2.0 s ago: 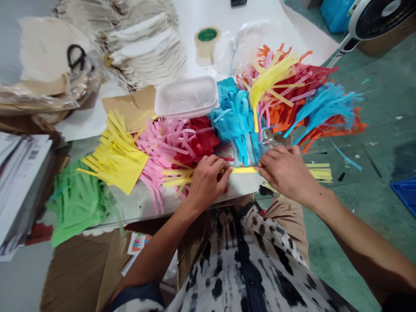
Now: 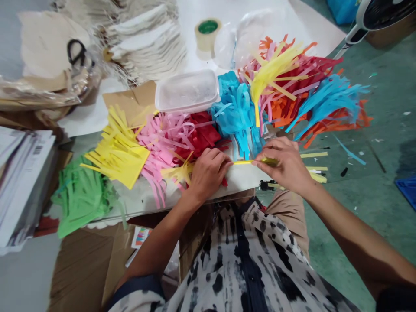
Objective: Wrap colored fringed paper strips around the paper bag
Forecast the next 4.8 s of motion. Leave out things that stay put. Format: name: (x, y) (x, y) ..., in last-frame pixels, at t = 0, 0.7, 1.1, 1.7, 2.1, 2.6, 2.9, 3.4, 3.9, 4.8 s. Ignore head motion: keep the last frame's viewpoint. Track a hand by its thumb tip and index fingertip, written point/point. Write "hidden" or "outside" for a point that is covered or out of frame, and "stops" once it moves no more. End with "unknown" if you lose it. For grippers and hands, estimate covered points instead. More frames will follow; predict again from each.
yellow fringed paper strip: (242, 162) (247, 162) (244, 174) (244, 185) (243, 194) (243, 202) (251, 210) (242, 220) (204, 196) (195, 206)
left hand: (232, 162)/(228, 165) (230, 165)/(238, 162) (241, 180)/(238, 179) (236, 200)/(239, 188) (238, 204)/(240, 199) (239, 208)/(244, 199) (256, 226)/(251, 224) (247, 198)/(247, 200) (205, 169)/(204, 170) (184, 174)/(191, 168)
right hand: (255, 161)/(257, 162) (262, 160)/(255, 157) (252, 169)/(250, 172) (253, 196)/(246, 179) (254, 202)/(246, 200) (256, 205)/(247, 205) (268, 206)/(254, 213) (247, 184)/(244, 188) (192, 113)/(200, 123) (190, 81)/(194, 86)

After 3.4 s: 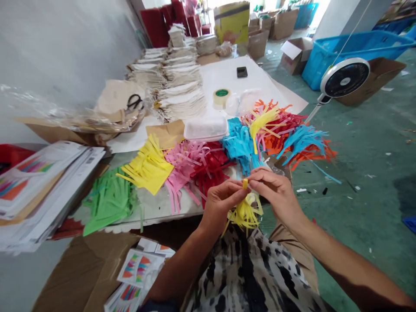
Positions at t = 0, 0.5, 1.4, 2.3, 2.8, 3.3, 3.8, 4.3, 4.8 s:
yellow fringed paper strip: (245, 206) (218, 195) (210, 203) (206, 197) (211, 195) (217, 198) (220, 195) (216, 199) hidden
left hand: (248, 191)/(248, 194) (220, 175)/(219, 177) (206, 178)/(208, 177) (210, 187)/(212, 189) (218, 193)/(220, 190) (226, 195)/(228, 192) (234, 190)/(231, 184) (252, 192)/(250, 202) (222, 193)/(223, 183)
right hand: (248, 181)/(246, 185) (214, 141)/(216, 147) (211, 123)/(212, 125) (214, 184)/(212, 184) (222, 189)/(221, 190) (228, 192)/(229, 193) (236, 190)/(238, 188) (253, 185)/(256, 191) unknown

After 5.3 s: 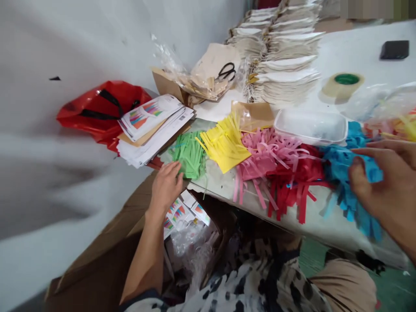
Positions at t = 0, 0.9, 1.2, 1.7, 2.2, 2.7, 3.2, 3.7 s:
green fringed paper sheet: (188, 154) (188, 154) (188, 154) (188, 154) (188, 154) (186, 158) (181, 158) (182, 157)
left hand: (184, 174)/(186, 166) (178, 177)/(183, 172) (182, 180)/(186, 178) (187, 181)/(189, 181) (192, 178)/(193, 183) (181, 174)/(188, 182) (179, 176)/(183, 175) (183, 173)/(185, 172)
right hand: (337, 161)/(342, 152) (209, 176)/(208, 179) (203, 177)/(207, 181) unknown

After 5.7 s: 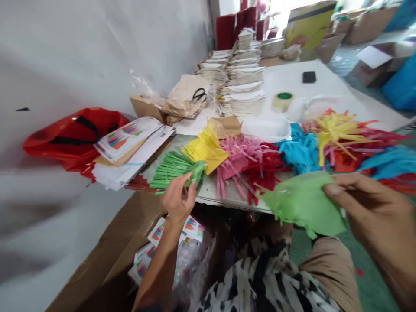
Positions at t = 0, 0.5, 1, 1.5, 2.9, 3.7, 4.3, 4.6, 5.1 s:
green fringed paper sheet: (307, 203) (382, 250) (362, 253) (322, 202) (306, 198) (320, 199) (303, 198) (305, 197) (318, 200)
left hand: (197, 185)/(197, 178) (369, 249)/(359, 250) (340, 221)/(325, 205) (320, 233)/(325, 207) (289, 195)/(284, 198) (314, 221)/(320, 213) (277, 200)/(270, 202) (295, 200)/(295, 197) (316, 233)/(320, 216)
right hand: (324, 191)/(326, 189) (396, 252)/(359, 216) (378, 240)/(378, 241) (330, 199)/(335, 189) (317, 201)/(328, 209) (387, 208)/(376, 196) (328, 222)/(322, 215) (323, 217)/(319, 213) (363, 220)/(359, 214)

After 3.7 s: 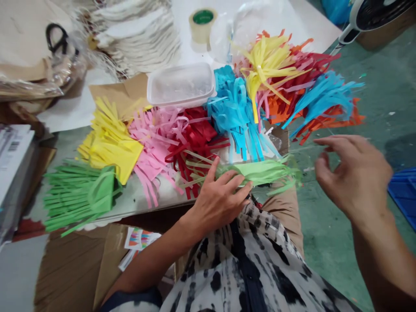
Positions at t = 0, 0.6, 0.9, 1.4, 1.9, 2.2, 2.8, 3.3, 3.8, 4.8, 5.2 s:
green fringed paper sheet: (250, 173) (235, 177) (237, 175) (250, 174) (244, 180) (243, 178) (242, 178) (232, 178) (238, 177) (240, 180) (246, 178)
left hand: (249, 198)/(255, 185) (210, 188)/(205, 193) (223, 188)/(222, 184) (253, 207)/(256, 187) (233, 195)/(234, 184) (230, 180)/(227, 181) (229, 174)/(223, 177) (207, 173)/(212, 166) (226, 194)/(229, 183) (238, 184)/(238, 177) (235, 182)/(235, 178)
right hand: (309, 160)/(302, 148) (262, 192)/(257, 186) (258, 188)/(255, 183) (290, 180)/(287, 175) (266, 193)/(256, 188) (261, 179)/(261, 180) (257, 176)/(259, 170) (260, 189)/(252, 180) (262, 190)/(253, 181) (246, 167)/(249, 169) (266, 224)/(274, 229)

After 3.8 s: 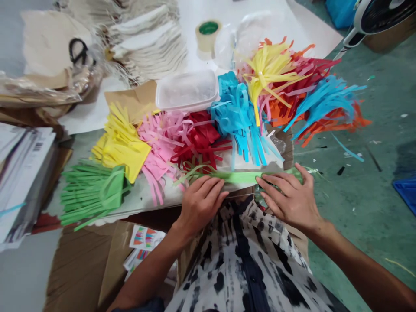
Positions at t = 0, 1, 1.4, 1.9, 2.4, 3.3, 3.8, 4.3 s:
green fringed paper sheet: (239, 178) (241, 181) (248, 179) (245, 179) (250, 177) (246, 191) stops
left hand: (228, 194)/(230, 184) (239, 185)/(240, 178) (237, 183)/(236, 179) (233, 176)/(235, 174) (238, 195)/(246, 186) (234, 199)/(240, 196) (232, 190)/(229, 192) (237, 191)/(243, 187)
right hand: (263, 192)/(254, 182) (248, 168)/(251, 170) (266, 224)/(274, 229) (258, 191)/(253, 178) (272, 190)/(268, 173) (264, 194)/(258, 191) (262, 188)/(265, 189) (260, 193)/(250, 188)

